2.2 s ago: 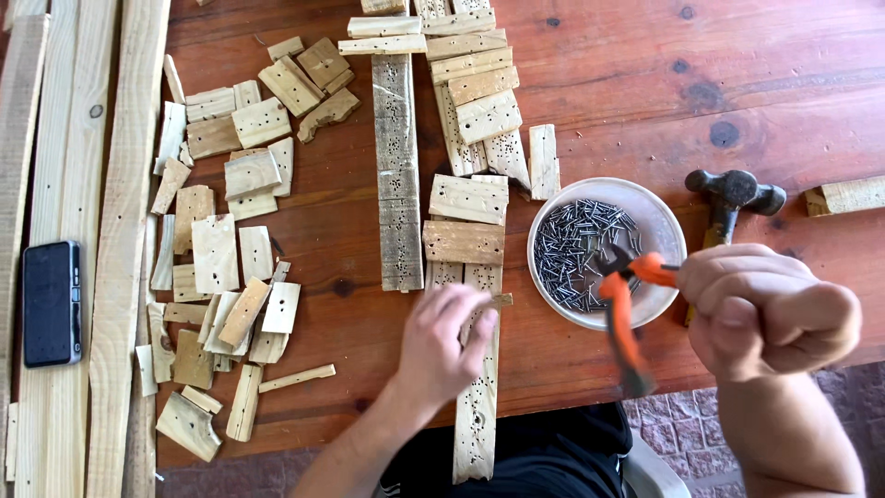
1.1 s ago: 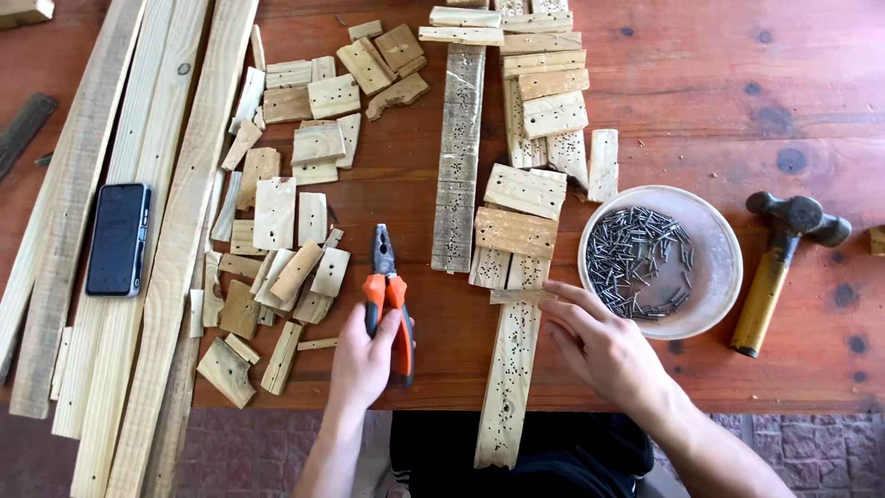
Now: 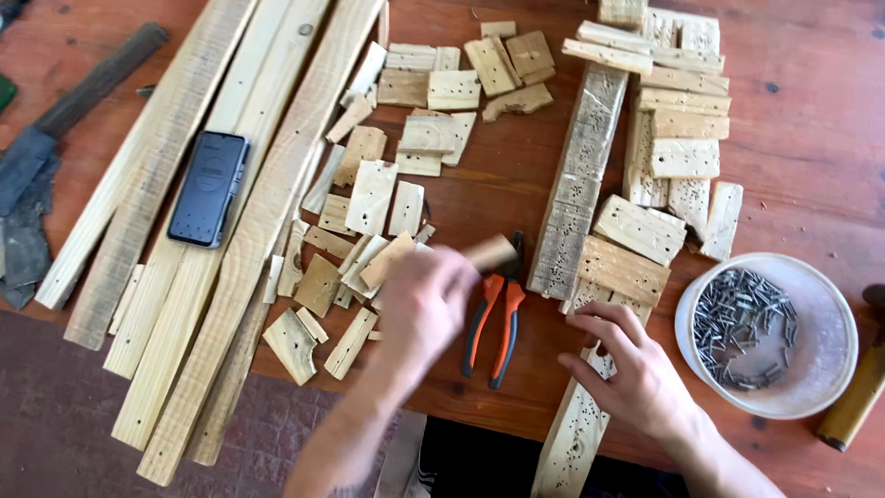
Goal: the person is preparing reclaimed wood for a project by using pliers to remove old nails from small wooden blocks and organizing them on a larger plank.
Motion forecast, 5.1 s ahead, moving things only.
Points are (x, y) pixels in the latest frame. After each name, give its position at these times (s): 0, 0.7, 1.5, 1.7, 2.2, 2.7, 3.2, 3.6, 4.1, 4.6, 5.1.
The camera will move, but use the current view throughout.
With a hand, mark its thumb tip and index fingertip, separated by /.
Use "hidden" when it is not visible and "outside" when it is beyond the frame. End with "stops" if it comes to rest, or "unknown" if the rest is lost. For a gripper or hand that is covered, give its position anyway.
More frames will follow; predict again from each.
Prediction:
thin wooden strip: (484, 255) (404, 194) stops
long rectangular wooden block: (722, 220) (722, 220) (722, 220) (722, 220) (722, 220) (711, 206) (700, 275) (663, 319) (620, 329) (637, 343) (652, 372)
small hole-riddled wooden block: hidden hidden hidden hidden hidden hidden (747, 285) (707, 347) (698, 349) (694, 367) (695, 359)
plastic bowl of nails: (765, 335) (765, 335) (765, 335) (765, 335) (807, 299) (781, 304) stops
left hand: (472, 268)/(463, 265) (583, 344)/(587, 312) (635, 356)/(634, 324) (671, 361)/(671, 311) (688, 340)/(695, 308) (682, 347)/(681, 320) (710, 324)/(673, 262) (663, 325)/(655, 291) (613, 337)/(593, 297) (616, 343)/(600, 344) (635, 388)/(625, 348)
right hand: (562, 358)/(566, 324) (581, 405)/(577, 394) (616, 408)/(625, 403) (673, 383)/(680, 377) (758, 328)/(766, 310) (701, 237)/(738, 207) (728, 289)/(744, 262) (685, 361)/(706, 324) (695, 363)/(692, 348) (672, 382)/(697, 350) (696, 393)/(702, 393)

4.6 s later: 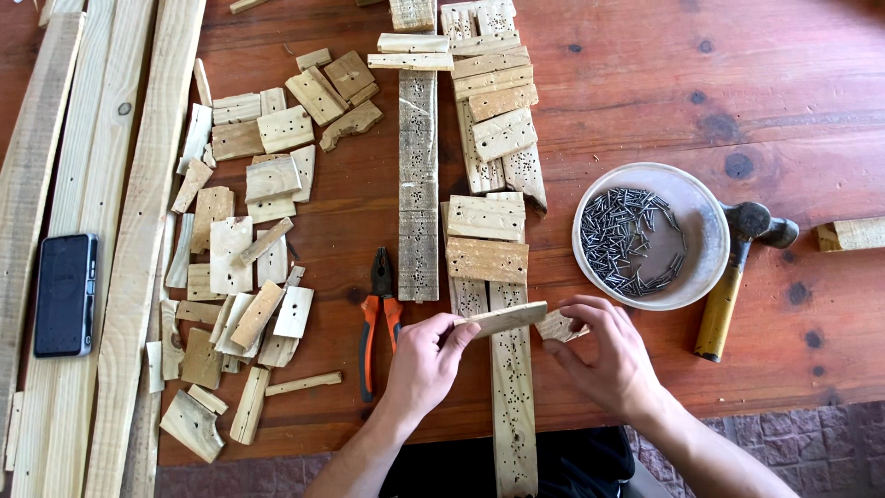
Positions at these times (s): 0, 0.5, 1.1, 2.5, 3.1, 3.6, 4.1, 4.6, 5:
long rectangular wooden block: (505, 320) (523, 343) (386, 344) (314, 345) stops
small hole-riddled wooden block: (559, 326) (557, 319) (553, 328) (488, 297) stops
notched wooden block: (191, 425) (191, 425) (191, 425) (191, 425) (191, 425) (192, 423) (269, 416) (458, 366) (511, 323)
left hand: (478, 328)/(475, 331) (501, 366)/(492, 329) (394, 377)/(367, 365) (377, 377)/(373, 354) (209, 456)/(199, 445) (225, 454)/(162, 429) (272, 471)/(224, 431) (415, 371)/(417, 336) (463, 326)/(458, 294)
right hand: (549, 345)/(559, 310) (567, 350)/(566, 349) (569, 351)/(560, 314) (463, 326)/(467, 323) (276, 403)/(285, 396) (235, 428)/(239, 421) (279, 390)/(279, 366) (493, 370)/(488, 332) (540, 325)/(536, 301)

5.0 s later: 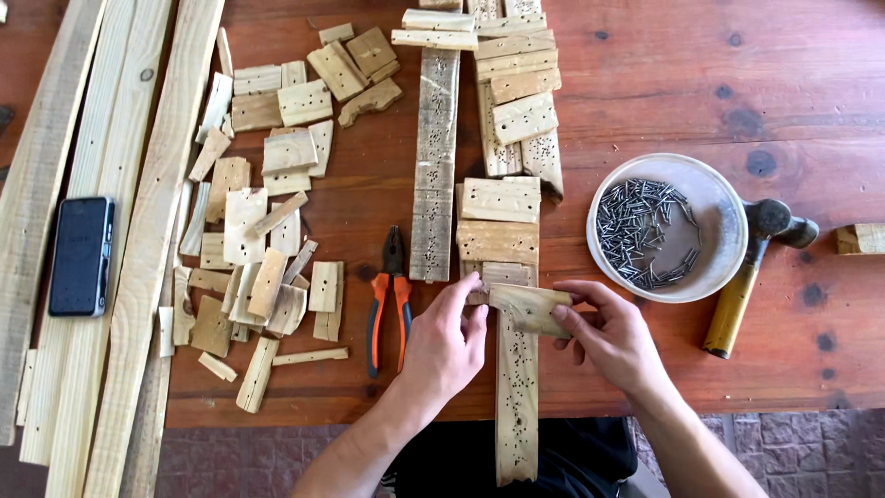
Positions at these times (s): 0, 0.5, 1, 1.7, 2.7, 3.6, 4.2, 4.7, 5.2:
small hole-riddled wooden block: (505, 277) (519, 303) (529, 324) (521, 323) (524, 310) stops
small pale two-hole block: (324, 286) (324, 286) (324, 286) (324, 286) (324, 279) (516, 354) (521, 338) (522, 337) (512, 342)
notched wooden block: (530, 308) (533, 278) (499, 284) (500, 273) stops
left hand: (482, 307)/(478, 276) (515, 325)/(507, 314) (514, 348)/(516, 339) (508, 345)/(500, 320) (331, 300)/(317, 282) (516, 404)/(492, 344) (526, 396)/(488, 335) (513, 396)/(483, 340) (346, 345)/(331, 327)
right hand: (559, 312)/(555, 288) (560, 277)/(555, 258) (528, 281)/(533, 260) (539, 341)/(543, 313) (376, 353)/(380, 346) (535, 351)/(554, 350) (533, 355)/(543, 342) (543, 354)/(554, 340) (524, 341)/(530, 338)

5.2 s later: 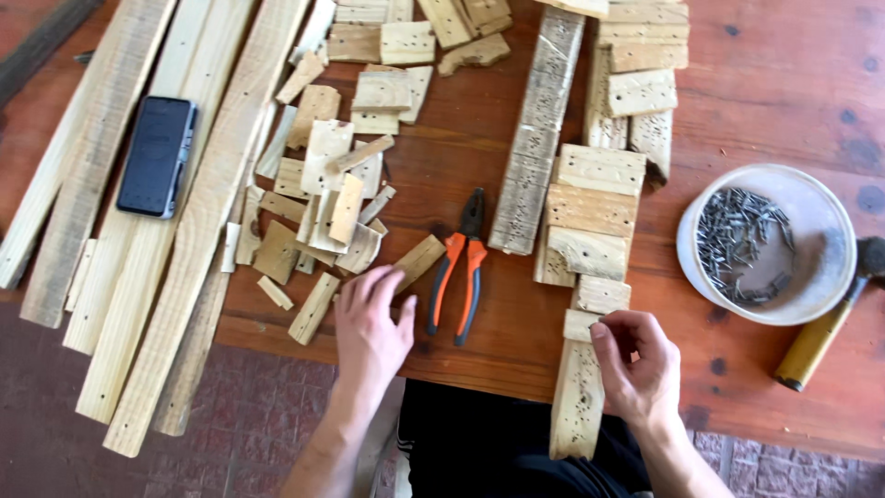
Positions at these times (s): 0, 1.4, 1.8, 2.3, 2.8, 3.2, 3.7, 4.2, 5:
wide wooden block: (382, 91) (501, 300) (567, 345) (600, 371) (588, 362) (580, 361) stops
tapered pale wooden block: (416, 91) (416, 91) (416, 91) (416, 91) (416, 91) (416, 91) (416, 91) (436, 109) (587, 312)
left hand: (411, 297)/(399, 276) (467, 303)/(487, 278) (558, 327)/(525, 347) (574, 395)/(577, 366) (563, 386)/(570, 353) (537, 337)/(538, 306) (422, 148)/(417, 122) (427, 144)/(424, 125) (560, 326)/(560, 303)
right hand: (597, 328)/(601, 327) (537, 328)/(555, 280) (585, 376)/(606, 329) (633, 393)/(626, 385) (635, 390)/(614, 378) (610, 339)/(598, 329) (461, 134)/(459, 119) (458, 117)/(447, 97) (582, 336)/(595, 308)

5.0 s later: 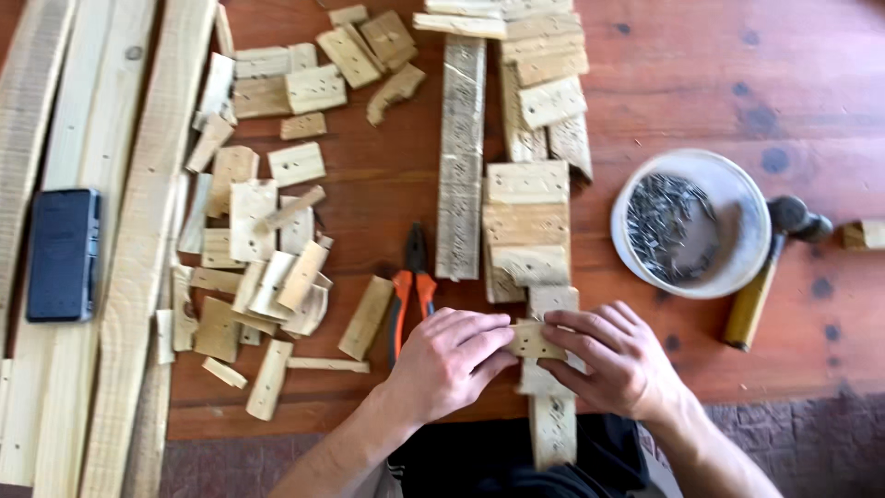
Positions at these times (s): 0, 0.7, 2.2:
tapered pale wooden block: (535, 340) (572, 421) (633, 393)
left hand: (515, 355)/(510, 333) (548, 424)/(547, 411) (638, 280)/(628, 282)
right hand: (538, 359)/(544, 331) (574, 427)/(584, 415) (628, 245)/(632, 244)

